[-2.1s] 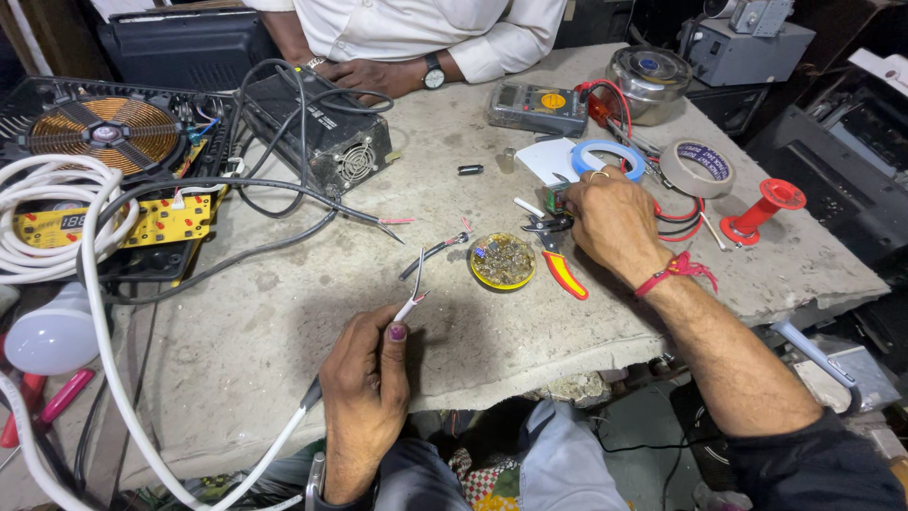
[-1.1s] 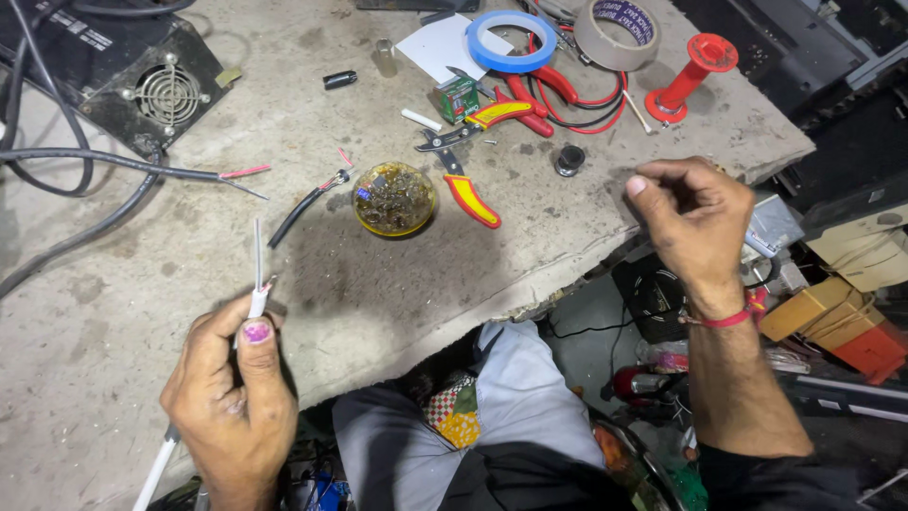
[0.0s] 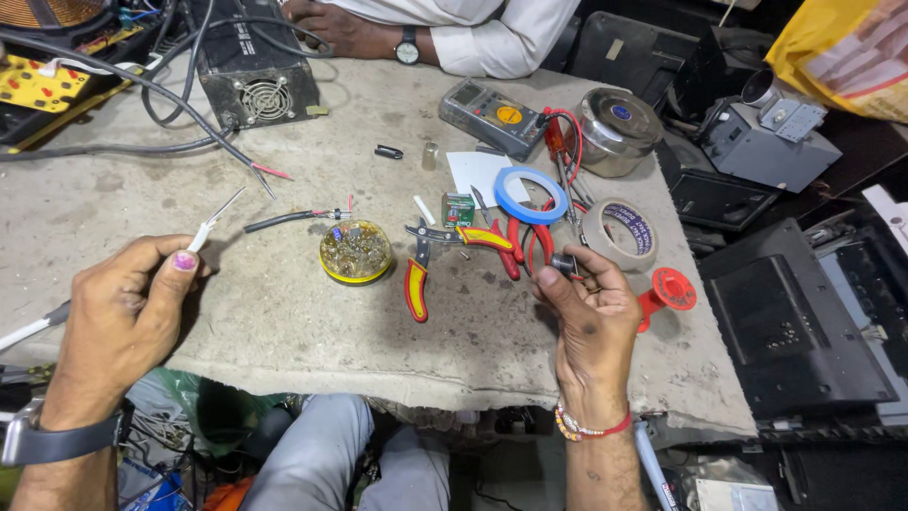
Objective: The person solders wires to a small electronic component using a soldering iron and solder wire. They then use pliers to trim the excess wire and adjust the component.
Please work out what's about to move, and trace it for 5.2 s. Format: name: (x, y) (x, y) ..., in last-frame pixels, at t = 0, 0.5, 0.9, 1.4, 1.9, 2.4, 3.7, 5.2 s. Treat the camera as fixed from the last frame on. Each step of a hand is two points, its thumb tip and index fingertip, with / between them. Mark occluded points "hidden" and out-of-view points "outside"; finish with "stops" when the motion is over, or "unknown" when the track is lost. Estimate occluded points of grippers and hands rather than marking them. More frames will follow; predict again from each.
white cable with black strain relief: (45, 322) (48, 320) (44, 322) outside outside outside outside (82, 281)
small black connector cap: (563, 265) (552, 266) (566, 267) (576, 272) (589, 348) (571, 329) (540, 314) (540, 314)
yellow flux tin: (356, 253) (356, 253) (356, 253) (356, 253) (356, 253) (356, 253) (366, 212) (368, 211)
metal connector with short black cable stub: (329, 214) (329, 214) (329, 214) (329, 214) (329, 214) (329, 214) (288, 234) (309, 276)
left hand: (190, 257)/(195, 248) (215, 258)/(218, 254) (212, 272)/(211, 264) (164, 173)/(162, 141) (186, 102)/(194, 88) (230, 179)/(251, 178) (274, 248)/(291, 235) (298, 281)/(305, 275)
right hand: (546, 274)/(567, 247) (542, 274)/(581, 249) (555, 275)/(589, 258) (561, 275)/(595, 262) (559, 337)/(579, 339) (571, 328)/(610, 325) (366, 253)/(417, 195) outside/(643, 508)

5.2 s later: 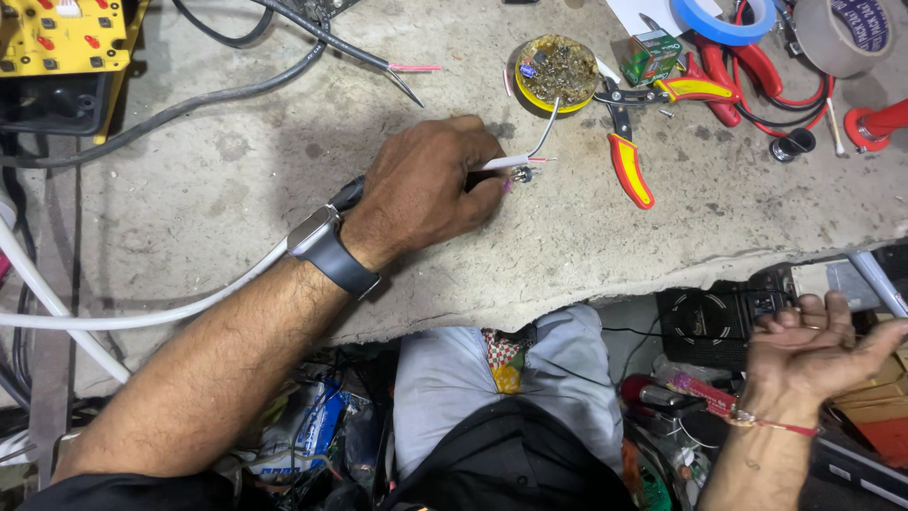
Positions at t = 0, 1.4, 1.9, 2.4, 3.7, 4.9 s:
white cable with black strain relief: (279, 251) (299, 245) (301, 243) (303, 243) (302, 242) (271, 271)
grey soldering iron: (878, 282) (733, 268) (709, 262) (700, 262) (723, 240) (655, 117)
metal connector with short black cable stub: (521, 175) (530, 175) (525, 175) (527, 176) (528, 165) (543, 147)
left hand: (497, 183)/(494, 174) (518, 189)/(499, 176) (517, 188)/(505, 171) (517, 189)/(504, 176) (515, 173)/(503, 168) (516, 161)/(501, 146)
right hand: outside/(842, 303) (721, 281)/(764, 258) (700, 281)/(741, 256) (694, 274)/(750, 258) (715, 247)/(767, 217) (579, 185)/(643, 102)

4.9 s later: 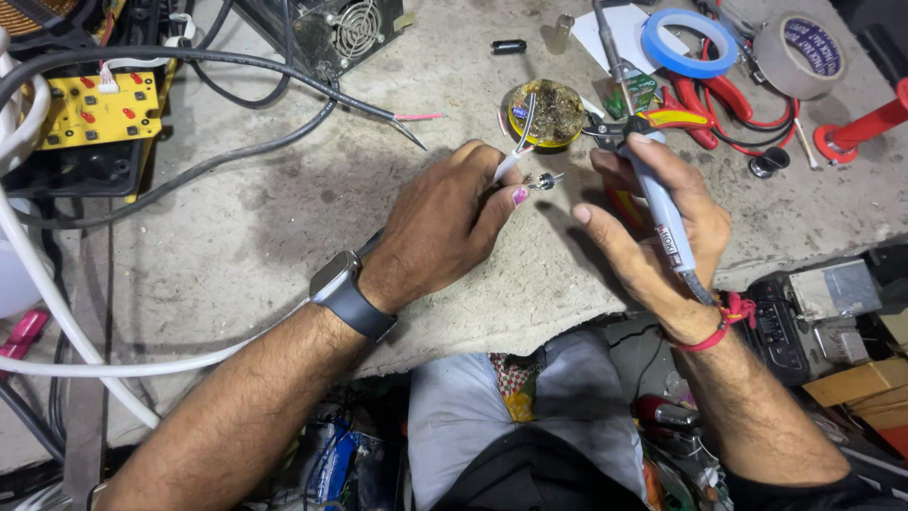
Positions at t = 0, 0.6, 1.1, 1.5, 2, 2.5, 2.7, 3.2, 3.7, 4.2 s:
white cable with black strain relief: (295, 312) (314, 310) (315, 312) (321, 305) (313, 308) (230, 364) (233, 364) (298, 309) (330, 281) (329, 281)
grey soldering iron: (641, 148) (606, 164) (588, 183) (587, 189) (586, 170) (658, 169) (659, 172) (642, 169) (592, 161) (594, 159)
metal connector with short black cable stub: (543, 182) (569, 205) (554, 215) (546, 220) (550, 218) (546, 219) (546, 219) (545, 215) (539, 217) (539, 219)
left hand: (519, 195)/(503, 183) (534, 215)/(528, 193) (526, 217)/(521, 203) (522, 246)/(526, 217) (519, 237)/(519, 216) (511, 180)/(498, 165) (521, 224)/(522, 209) (508, 225)/(502, 216) (517, 231)/(508, 225) (513, 232)/(510, 223)
right hand: (578, 214)/(630, 136) (568, 218)/(596, 163) (553, 225)/(575, 178) (561, 229)/(573, 186) (551, 229)/(570, 167) (617, 200)/(651, 163) (624, 202)/(656, 164) (595, 213)/(633, 162) (559, 220)/(573, 155) (557, 222)/(571, 156)

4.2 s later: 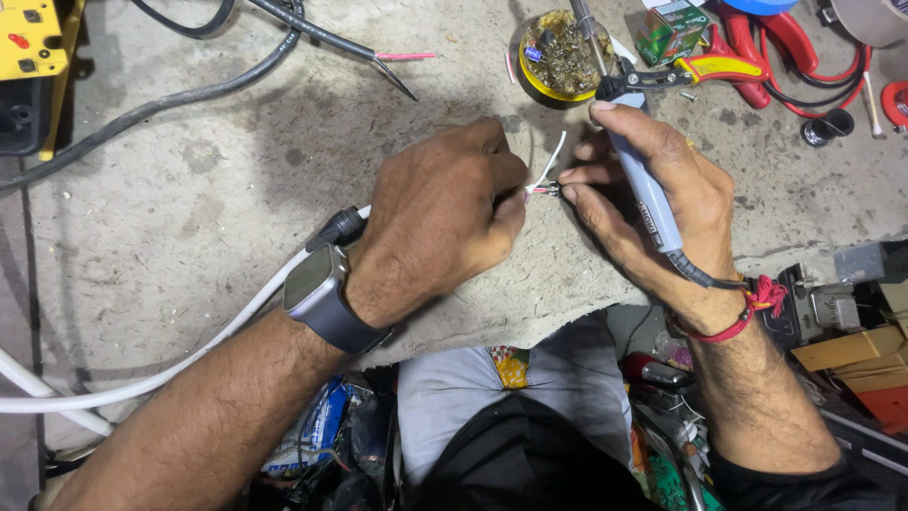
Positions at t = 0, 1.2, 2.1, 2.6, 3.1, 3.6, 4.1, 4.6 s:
grey soldering iron: (624, 114) (628, 108) (623, 109) outside (879, 226) (865, 222) (859, 218) (850, 214)
left hand: (519, 201)/(515, 189) (543, 190)/(515, 185) (533, 200)/(518, 194) (523, 207)/(516, 196) stops
right hand: (570, 190)/(597, 109) (568, 185)/(604, 114) (578, 194)/(604, 106) (897, 236)/outside (899, 227)/(903, 225) (885, 225)/(891, 219) (881, 221)/(884, 216) (875, 215)/(874, 212)

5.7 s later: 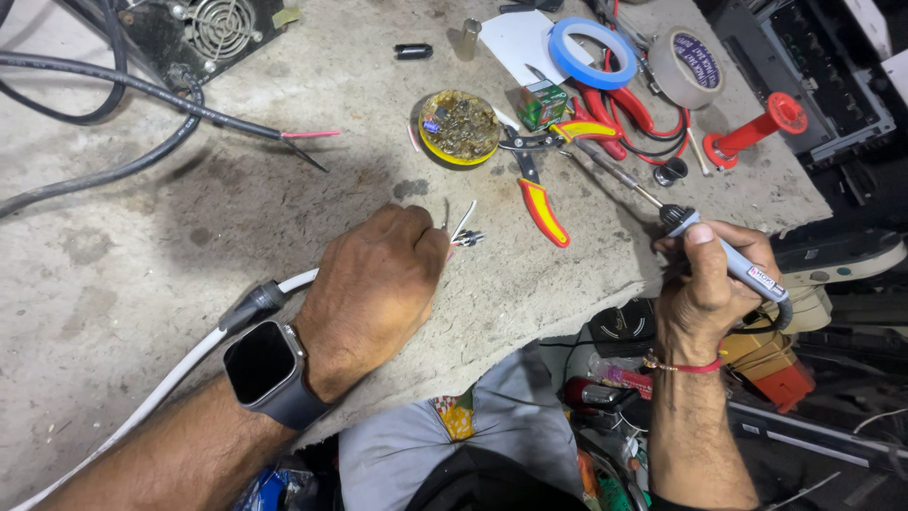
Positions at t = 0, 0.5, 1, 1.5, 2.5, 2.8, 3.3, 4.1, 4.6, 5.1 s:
grey soldering iron: (691, 230) (702, 292) (646, 332) (697, 328) (573, 161) (532, 142) (553, 146) (660, 219) (743, 265) (809, 305)
right hand: (706, 233)/(708, 231) (730, 307)/(737, 288) (653, 339)/(669, 327) (724, 340)/(733, 320) (505, 223)/(573, 157) (474, 231)/(526, 141) (483, 240)/(555, 147) (569, 265)/(678, 231) (630, 281)/(750, 278) (685, 302)/(809, 317)

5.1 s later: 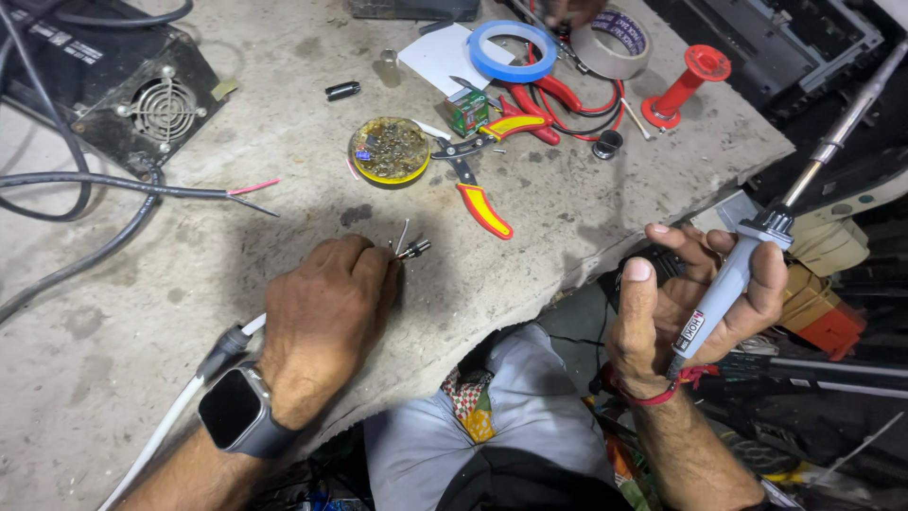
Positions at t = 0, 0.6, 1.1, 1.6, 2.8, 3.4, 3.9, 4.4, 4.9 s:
grey soldering iron: (758, 243) (790, 262) (803, 263) (754, 344) (748, 330) (756, 347) (761, 358) (489, 162) (459, 174)
red-handled pliers: (528, 111) (528, 111) (528, 111) (528, 111) (528, 111) (528, 111) (528, 111) (465, 199) (467, 204)
right hand: (643, 264)/(761, 255) (665, 275)/(794, 278) (673, 286)/(809, 283) (686, 280)/(690, 293) (684, 270)/(740, 267) (688, 297)/(761, 281) (687, 313)/(788, 322) (463, 229)/(480, 183) (458, 216)/(449, 188)

